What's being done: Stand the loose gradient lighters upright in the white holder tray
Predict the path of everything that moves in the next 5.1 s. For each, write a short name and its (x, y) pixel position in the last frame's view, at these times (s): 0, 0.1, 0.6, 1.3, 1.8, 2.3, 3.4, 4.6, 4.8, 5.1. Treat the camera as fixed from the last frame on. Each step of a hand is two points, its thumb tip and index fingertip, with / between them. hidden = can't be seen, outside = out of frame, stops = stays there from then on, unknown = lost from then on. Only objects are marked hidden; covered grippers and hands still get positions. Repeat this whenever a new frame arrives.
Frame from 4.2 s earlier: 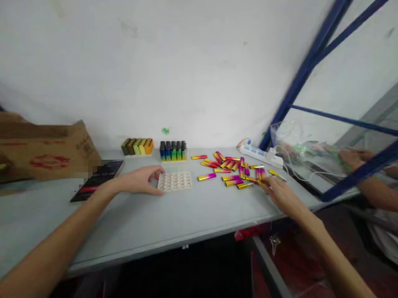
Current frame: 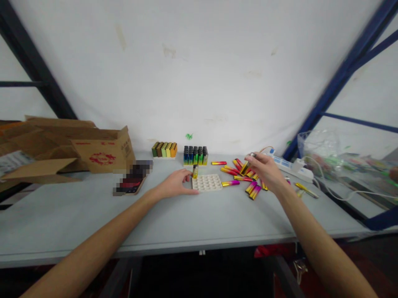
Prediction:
silver-gold gradient lighter: (247, 165) (235, 160) (215, 172) (214, 170) (200, 173) (195, 175) stops
silver-gold gradient lighter: (306, 190) (306, 190) (306, 190) (306, 190) (306, 190) (306, 190) (307, 189) (215, 165) (214, 166) (217, 169)
right hand: (247, 158)/(245, 161) (238, 151)/(234, 156) (214, 162)/(214, 178) (215, 162)/(210, 173) (197, 170)/(200, 167) (194, 172)/(197, 172) (311, 191)/(306, 185) (214, 159)/(209, 164) (209, 160)/(212, 169) (211, 164)/(220, 175)

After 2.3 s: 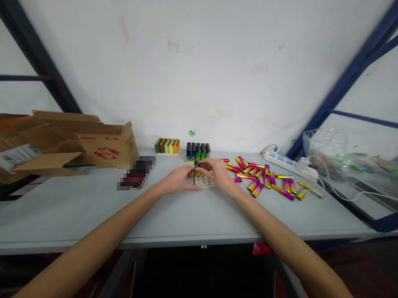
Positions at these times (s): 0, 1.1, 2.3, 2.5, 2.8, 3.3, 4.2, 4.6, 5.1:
silver-gold gradient lighter: (310, 189) (312, 189) (219, 161) (217, 162) (220, 166) (211, 168) (197, 171) stops
right hand: (197, 169)/(200, 168) (316, 191)/(311, 185) (217, 156)/(212, 161) (213, 157)/(215, 165) (214, 161)/(222, 172) unknown

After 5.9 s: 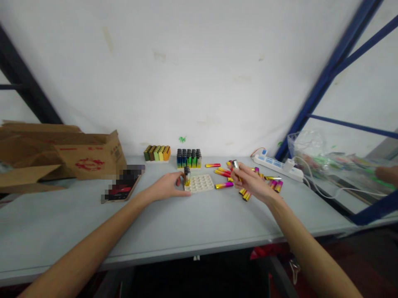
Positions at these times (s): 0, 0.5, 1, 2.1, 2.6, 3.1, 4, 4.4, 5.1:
silver-gold gradient lighter: (236, 171) (214, 173) hidden (191, 178) (189, 181) stops
silver-gold gradient lighter: (273, 178) (273, 178) (273, 178) (273, 178) (273, 178) (273, 178) (274, 176) (268, 159) (206, 174)
right hand: (233, 170)/(236, 174) (208, 166)/(215, 180) unknown

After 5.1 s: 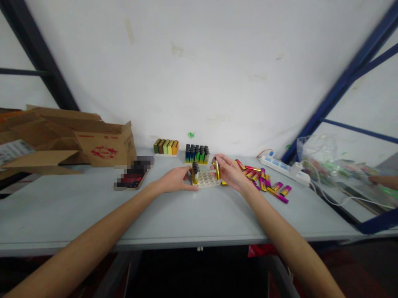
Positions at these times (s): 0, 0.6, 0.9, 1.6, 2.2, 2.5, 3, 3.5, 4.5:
silver-gold gradient lighter: (218, 170) (214, 169) (215, 169) (204, 173) (199, 179) (198, 180) (198, 178) (197, 177) (192, 180)
right hand: (217, 159)/(216, 158) (208, 167)/(214, 177) (209, 169)/(216, 177) (204, 171)/(210, 178) (199, 181)/(203, 183) (197, 182)/(200, 181) (195, 185)/(202, 183) (195, 183)/(205, 184) (278, 190)/(277, 187)

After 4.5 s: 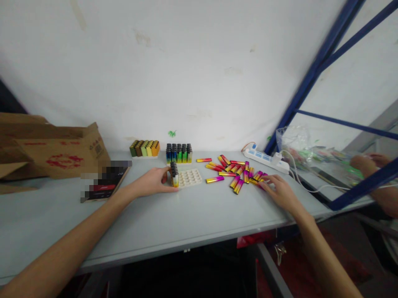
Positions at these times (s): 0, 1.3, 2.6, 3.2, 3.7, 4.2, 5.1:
red-gold gradient lighter: hidden (202, 148) (193, 167) (182, 170) stops
red-gold gradient lighter: (225, 160) (225, 160) (225, 160) (225, 160) (225, 160) (224, 159) (207, 157)
right hand: (261, 182)/(260, 179) (199, 149)/(196, 151) (189, 162)/(186, 169) (183, 168)/(182, 164) (182, 171)/(179, 166) (224, 157)/(225, 157) (202, 152)/(203, 162)

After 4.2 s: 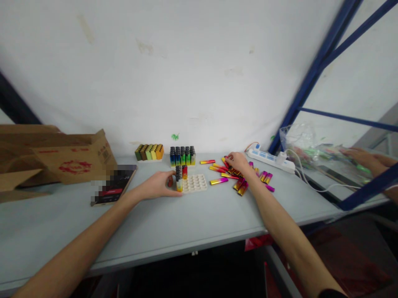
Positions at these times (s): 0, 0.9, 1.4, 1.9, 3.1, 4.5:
red-gold gradient lighter: (228, 160) (209, 159) (209, 166) (201, 164) (186, 174) (185, 176)
red-gold gradient lighter: (225, 162) (225, 162) (225, 162) (225, 162) (225, 162) (215, 153)
right hand: (227, 158)/(228, 158) (205, 154)/(206, 164) (202, 163)/(207, 172) (198, 163)/(197, 165) (185, 176)/(188, 171) (215, 152)/(215, 152)

